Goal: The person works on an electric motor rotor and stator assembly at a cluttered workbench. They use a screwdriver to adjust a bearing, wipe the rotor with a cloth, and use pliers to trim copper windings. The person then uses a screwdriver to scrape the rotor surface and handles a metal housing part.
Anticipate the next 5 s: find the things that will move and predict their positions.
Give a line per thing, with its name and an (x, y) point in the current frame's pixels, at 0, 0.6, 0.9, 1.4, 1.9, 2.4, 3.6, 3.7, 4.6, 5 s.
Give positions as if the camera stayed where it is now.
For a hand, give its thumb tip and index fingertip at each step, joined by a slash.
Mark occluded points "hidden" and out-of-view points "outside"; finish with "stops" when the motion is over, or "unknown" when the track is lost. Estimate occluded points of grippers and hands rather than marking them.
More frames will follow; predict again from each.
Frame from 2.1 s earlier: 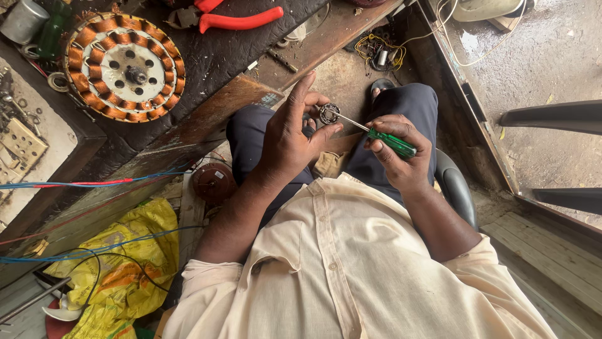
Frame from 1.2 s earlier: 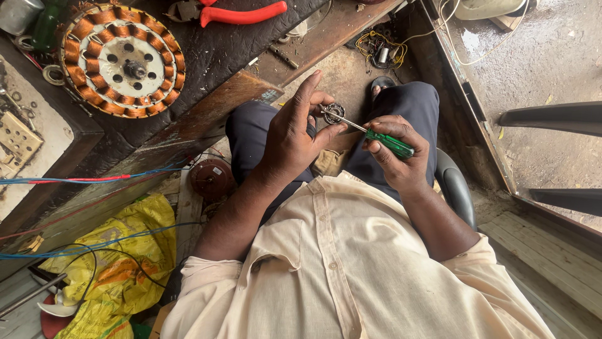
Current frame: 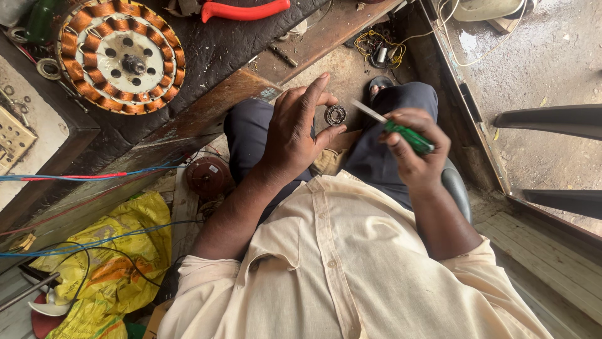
small steel ball bearing: (335, 115) (334, 118) (328, 116) (325, 114) (324, 114) (317, 113) (312, 131) stops
short green-handled screwdriver: (395, 129) (408, 70) outside outside outside (421, 89) (366, 139) stops
left hand: (344, 129)/(325, 74) (339, 132)/(323, 77) (333, 132)/(318, 79) (330, 128)/(314, 76) (332, 128)/(312, 76) (327, 127)/(299, 76) (326, 142)/(293, 95) (326, 142)/(293, 95) stops
right hand: (392, 137)/(394, 123) (392, 65)/(401, 54) outside outside outside (420, 99)/(421, 87) (360, 147)/(366, 135) stops

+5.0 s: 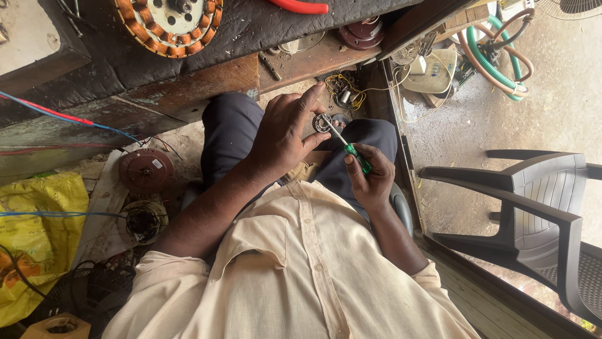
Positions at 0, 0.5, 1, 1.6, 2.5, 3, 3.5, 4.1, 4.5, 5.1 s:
small steel ball bearing: (322, 122) (322, 122) (320, 122) (320, 121) (320, 119) (319, 114) (316, 117) outside outside (102, 26)
short green-handled screwdriver: (353, 151) (358, 146) (356, 154) (359, 156) (360, 151) (420, 101) (466, 38) (338, 113) (347, 117) outside
left hand: (327, 139)/(319, 83) (327, 140)/(319, 84) (326, 139)/(317, 83) (325, 138)/(316, 81) (326, 136)/(311, 79) (324, 129)/(311, 73) (323, 133)/(307, 76) (348, 10)/outside outside (132, 35)/outside
right hand: (347, 155)/(353, 148) (355, 151)/(360, 145) (351, 158)/(356, 150) (355, 160)/(360, 153) (356, 154)/(360, 149) (428, 105)/(421, 100) (458, 70)/(460, 63) (336, 118)/(331, 117) (346, 119)/(346, 112) outside

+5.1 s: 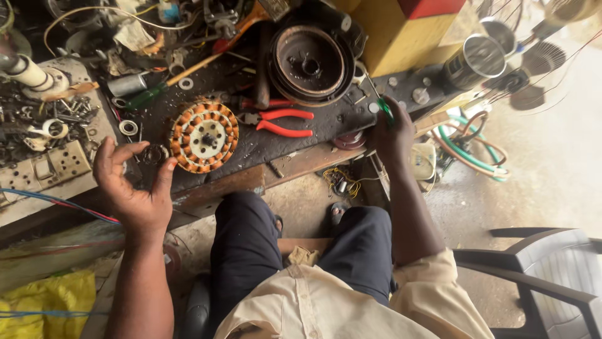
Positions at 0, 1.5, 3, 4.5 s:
round brown metal fan housing cover: (309, 62) (242, 5) (226, 15) (226, 15)
left hand: (174, 158)/(111, 143) (178, 145)/(123, 131) (183, 147)/(131, 133) (183, 149)/(130, 137)
right hand: (381, 111)/(386, 95) (245, 39)/(233, 14) (306, 63)/(307, 50) (303, 61)/(310, 60)

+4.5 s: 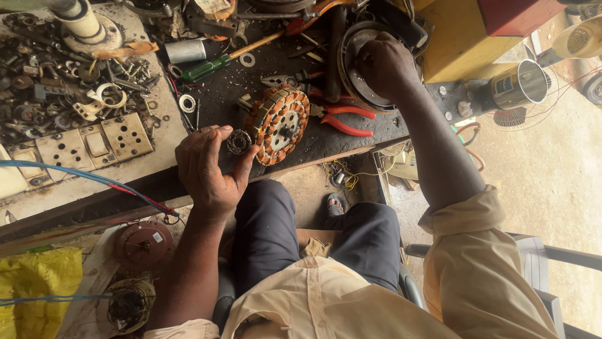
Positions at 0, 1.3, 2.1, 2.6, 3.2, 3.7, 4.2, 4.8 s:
small steel ball bearing: (239, 142) (239, 140) (248, 144) (228, 146) (204, 148) (211, 150) (209, 136) hidden
cream and maroon fan housing cover with dark interior: (374, 65) (377, 66) (421, 88) (421, 88) (421, 88) (397, 90) (509, 164) (510, 225)
right hand: (358, 61)/(365, 62) (359, 64)/(360, 49) (475, 198)/(471, 193) (583, 252)/(591, 253) (427, 199)/(438, 186) (390, 122)/(390, 106) (483, 186)/(503, 183) (501, 258)/(497, 244)

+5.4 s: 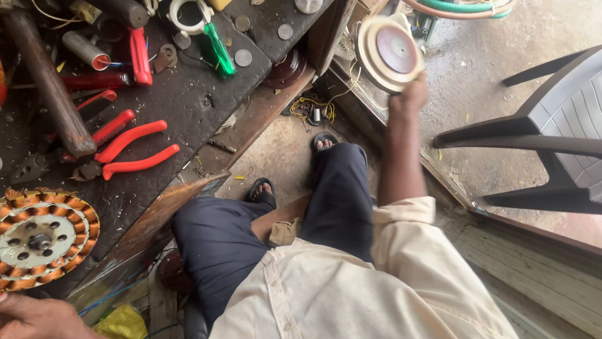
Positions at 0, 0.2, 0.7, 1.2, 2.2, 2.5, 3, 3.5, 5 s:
small steel ball bearing: hidden hidden outside (1, 315) outside outside outside (45, 236) (45, 236)
copper-wound fan stator: (38, 238) (38, 238) (38, 238) (38, 238) (38, 238) (38, 238) (38, 238) (38, 238) (49, 256)
cream and maroon fan housing cover with dark interior: (390, 54) (413, 74) (366, 123) (300, 175) (116, 117) (122, 106) (122, 107) (111, 107) (130, 90)
left hand: (5, 309)/(1, 301) outside/(0, 297) (16, 289)/outside (28, 305)/outside (27, 310)/outside outside (121, 144)/(49, 126) (146, 193)/(72, 190) (61, 275)/(45, 283)
right hand: (427, 68)/(414, 58) (460, 71)/(452, 64) (373, 158)/(368, 145) (343, 194)/(352, 180) (171, 149)/(139, 155) (185, 155)/(151, 137) (172, 156)/(147, 134) (155, 166)/(141, 135) (154, 164)/(143, 134)

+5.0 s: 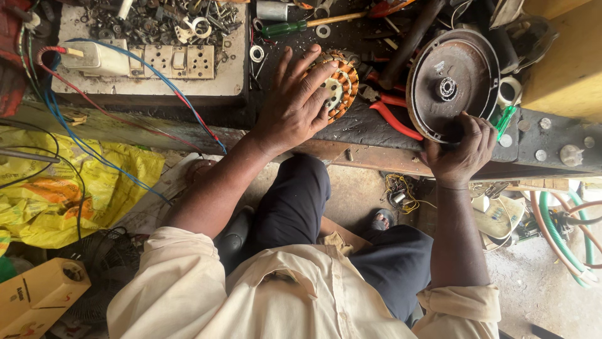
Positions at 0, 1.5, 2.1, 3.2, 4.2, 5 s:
copper-wound fan stator: (327, 89) (339, 88) (353, 86) (346, 86) (355, 82) (342, 87)
cream and maroon fan housing cover with dark interior: (453, 87) (475, 118) (475, 118) (469, 122) (472, 117) (472, 117)
left hand: (327, 105)/(322, 98) (327, 129)/(313, 66) (341, 124)/(348, 72) (334, 127)/(324, 70) (349, 116)/(315, 55) (323, 109)/(295, 62)
right hand: (430, 127)/(461, 115) (335, 115)/(345, 95) (349, 106)/(357, 82) (468, 138)/(478, 122) (357, 239)/(364, 221) (321, 232)/(324, 211)

